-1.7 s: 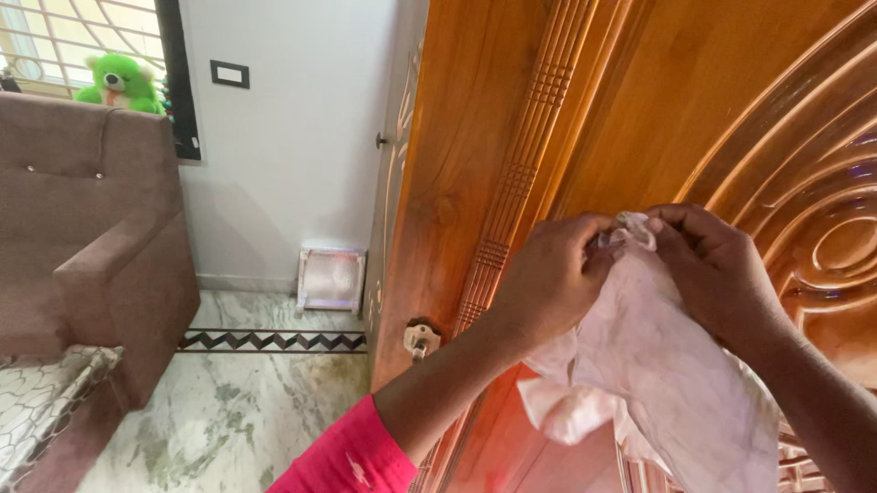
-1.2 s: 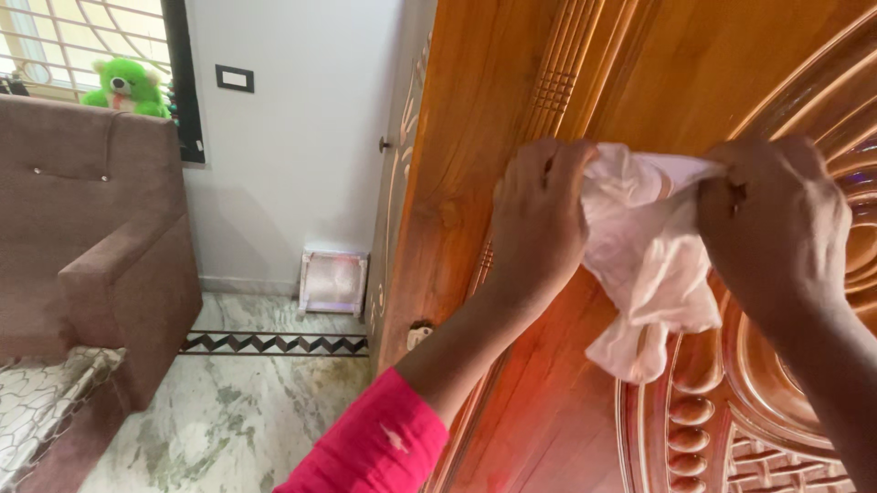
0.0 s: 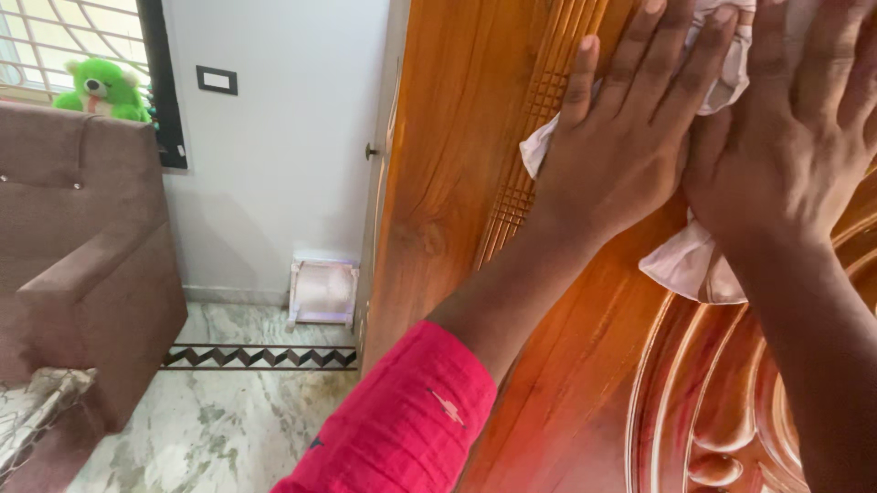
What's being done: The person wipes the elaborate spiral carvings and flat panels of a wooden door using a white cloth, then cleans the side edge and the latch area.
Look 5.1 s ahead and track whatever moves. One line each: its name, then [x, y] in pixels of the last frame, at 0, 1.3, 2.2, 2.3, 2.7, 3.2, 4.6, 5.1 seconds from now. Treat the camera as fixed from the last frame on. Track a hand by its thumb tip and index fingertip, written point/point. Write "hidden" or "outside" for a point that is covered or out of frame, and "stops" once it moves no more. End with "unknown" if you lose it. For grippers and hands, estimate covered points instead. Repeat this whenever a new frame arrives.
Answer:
white cloth: [692, 130] [633, 268] [673, 168] [656, 202] [611, 293] [576, 365] [771, 182] [657, 382]
left hand: [681, 92]/[720, 17] [662, 285]/[661, 212] [706, 190]/[710, 96] [685, 221]/[688, 134] [629, 318]/[635, 244] [607, 397]/[612, 337] [793, 191]/[827, 114] [653, 400]/[682, 354]
right hand: [726, 82]/outside [631, 274]/[673, 213] [678, 169]/[733, 93] [658, 200]/[714, 128] [622, 303]/[656, 248] [588, 383]/[625, 338] [804, 183]/outside [670, 382]/[701, 337]

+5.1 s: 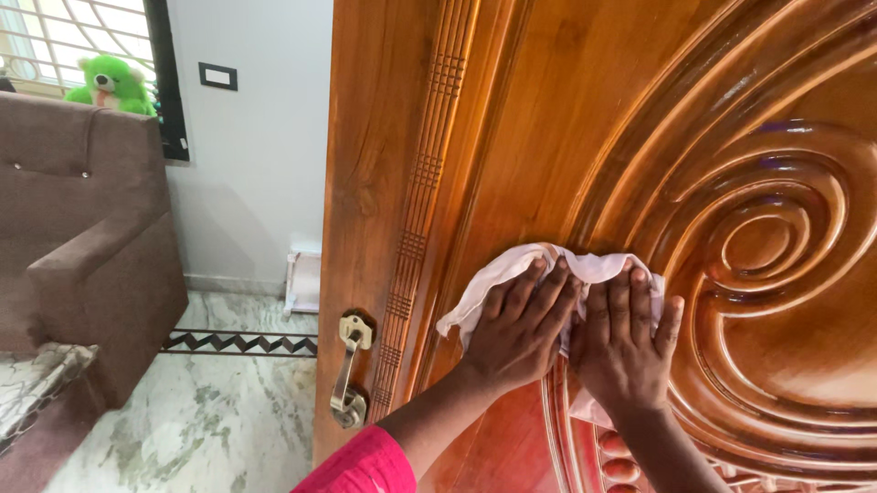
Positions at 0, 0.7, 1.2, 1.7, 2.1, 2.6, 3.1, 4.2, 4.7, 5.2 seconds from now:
white cloth: [565, 308] [716, 135] [704, 165] [775, 183] [793, 144] [781, 154] [765, 147] [712, 188] [752, 142] [764, 100]
left hand: [557, 318]/[575, 278] [718, 124]/[738, 57] [687, 170]/[707, 114] [764, 218]/[812, 138] [784, 170]/[830, 92] [825, 313]/[852, 146] [778, 192]/[832, 131] [700, 202]/[730, 150] [775, 196]/[789, 99] [797, 176]/[834, 66]
right hand: [579, 312]/[604, 276] [735, 119]/[803, 45] [722, 166]/[776, 95] [797, 203]/[862, 124] [815, 156]/outside [858, 160]/[858, 119] outside/[867, 118] [772, 158]/[834, 156] [810, 129]/[848, 92] [841, 125]/outside

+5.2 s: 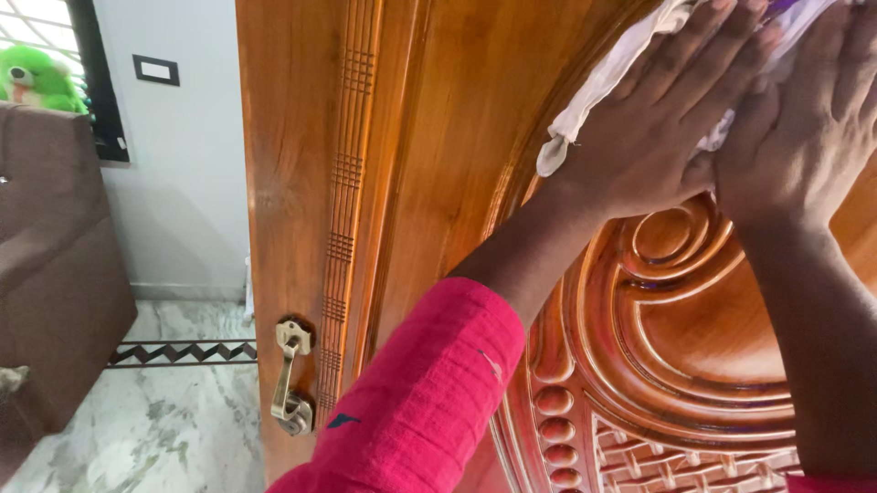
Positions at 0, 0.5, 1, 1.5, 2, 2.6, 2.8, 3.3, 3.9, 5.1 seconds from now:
white cloth: [699, 75] [697, 138] [649, 241] [639, 294] [845, 151] [869, 158] [834, 211] [729, 344] [871, 288] outside
left hand: [732, 152]/[761, 38] [684, 201]/[724, 124] [645, 280]/[667, 223] [636, 345]/[653, 282] [824, 204]/outside [831, 200]/outside [822, 258]/outside [746, 386]/[784, 339] outside outside
right hand: [772, 99]/[840, 25] [745, 151]/[814, 102] [672, 252]/[736, 209] [653, 308]/[711, 263] [875, 167]/outside outside [857, 244]/outside [750, 369]/[824, 341] outside outside

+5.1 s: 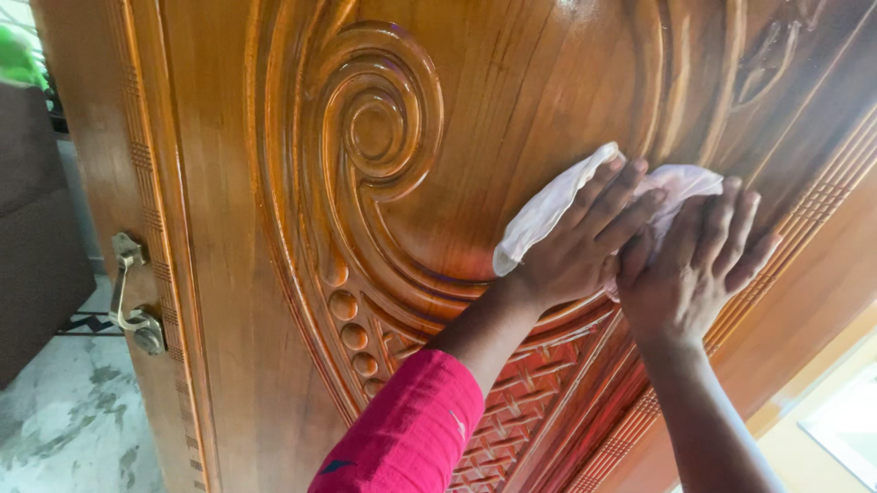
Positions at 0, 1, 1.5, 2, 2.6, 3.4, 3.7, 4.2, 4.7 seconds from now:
white cloth: [617, 212] [673, 190] [712, 99] [668, 189] [599, 326] [788, 162] [750, 224] [686, 314] [603, 359]
left hand: [630, 241]/[657, 186] [700, 228]/[734, 171] [744, 122]/[776, 56] [700, 221]/[712, 162] [632, 357]/[651, 308] [824, 182]/[855, 129] [776, 249]/[810, 201] [723, 342]/[743, 302] [594, 385]/[637, 351]
right hand: [644, 230]/[700, 201] [716, 219]/[753, 189] [750, 140]/[805, 93] [705, 215]/[736, 181] [629, 351]/[655, 328] [803, 238]/[822, 218] [772, 287]/[797, 254] [716, 355]/[736, 336] [616, 383]/[661, 356]

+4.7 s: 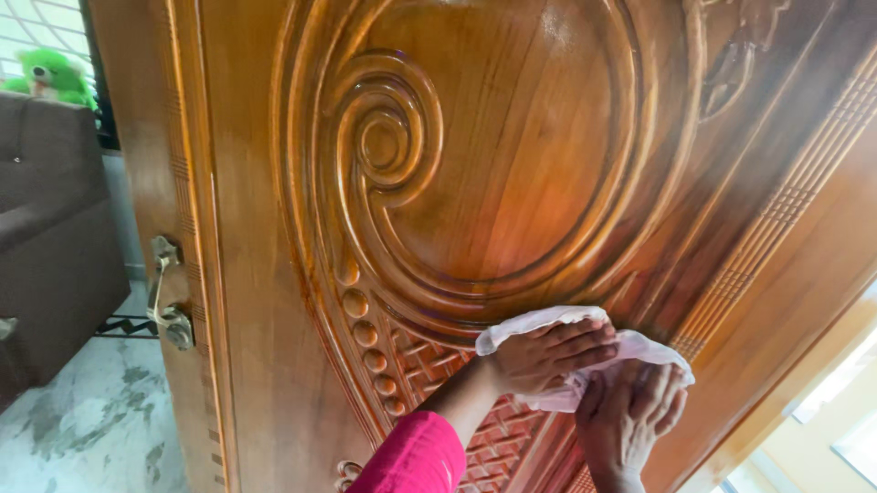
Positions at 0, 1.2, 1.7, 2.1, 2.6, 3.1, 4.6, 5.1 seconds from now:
white cloth: [582, 353] [332, 358] [286, 345] [300, 336] [194, 249] [208, 250] [198, 288] [205, 305]
left hand: [573, 377]/[613, 346] [311, 312]/[315, 306] [224, 298]/[249, 283] [260, 324]/[263, 302] [171, 236]/[155, 216] [192, 237]/[191, 220] [191, 269]/[190, 262] [199, 286]/[201, 276]
right hand: [594, 376]/[636, 353] [389, 334]/[395, 320] [359, 326]/[356, 327] [359, 318]/[365, 313] [216, 282]/[221, 240] [213, 262]/[215, 233] [206, 288]/[220, 270] [219, 309]/[230, 297]

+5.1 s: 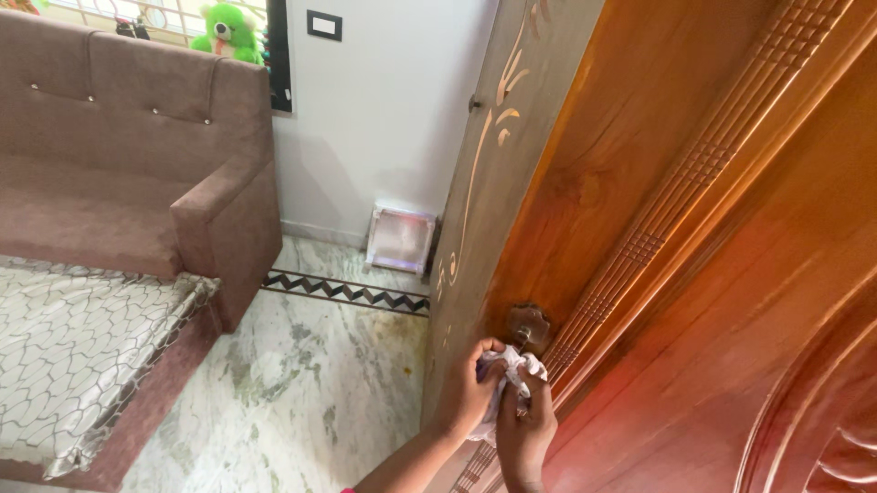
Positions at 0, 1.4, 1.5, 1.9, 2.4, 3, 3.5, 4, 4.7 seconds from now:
left hand: [502, 363]/[499, 348] [502, 357]/[501, 348] [506, 349]/[507, 340] [491, 383]/[495, 374] [502, 360]/[505, 353] [499, 366]/[501, 361] [493, 374]/[494, 368] [500, 361]/[502, 356] [480, 391]/[482, 378]
right hand: [514, 385]/[523, 371] [517, 376]/[524, 360] [522, 368]/[529, 353] [503, 399]/[512, 384] [519, 375]/[528, 356] [508, 378]/[520, 358] [502, 386]/[511, 365] [517, 372]/[527, 362] [495, 407]/[516, 393]

